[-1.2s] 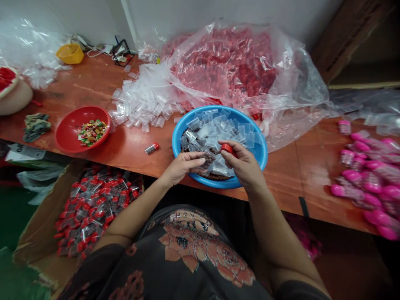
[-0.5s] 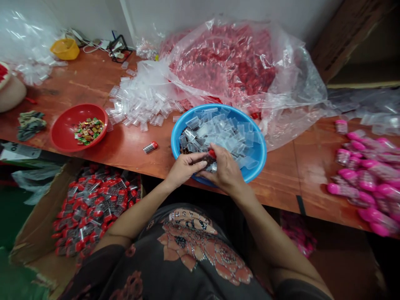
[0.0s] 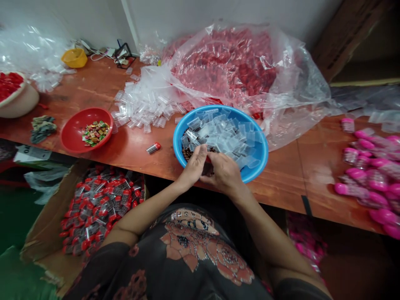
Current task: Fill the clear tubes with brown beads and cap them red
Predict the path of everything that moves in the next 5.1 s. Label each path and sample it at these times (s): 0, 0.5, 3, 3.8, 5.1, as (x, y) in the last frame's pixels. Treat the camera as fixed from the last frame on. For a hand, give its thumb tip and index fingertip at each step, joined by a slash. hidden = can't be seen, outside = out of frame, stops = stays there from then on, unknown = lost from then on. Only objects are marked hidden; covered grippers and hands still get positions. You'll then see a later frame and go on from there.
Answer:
clear tube of brown beads: (207, 165) (202, 161) (148, 143) stops
red cap: (212, 156) (209, 158) (154, 139) stops
left hand: (205, 145)/(211, 146) (202, 142)/(213, 148) (196, 149)/(198, 147) (194, 158)/(198, 156) (213, 160)/(218, 151)
right hand: (200, 170)/(202, 154) (211, 165)/(212, 154) (284, 127)/(284, 123) (211, 152)/(202, 151) (262, 147)/(266, 140)

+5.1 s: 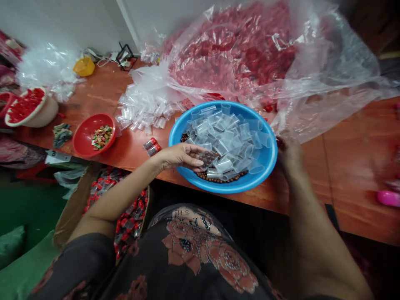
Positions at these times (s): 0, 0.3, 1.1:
clear tube of brown beads: (208, 157) (198, 155) (198, 163)
red cap: (280, 143) (308, 142) (220, 148)
left hand: (202, 167)/(210, 156) (198, 166)/(203, 154) (198, 164)/(203, 160)
right hand: (272, 145)/(276, 138) (303, 140)/(324, 136) (225, 148)/(229, 141)

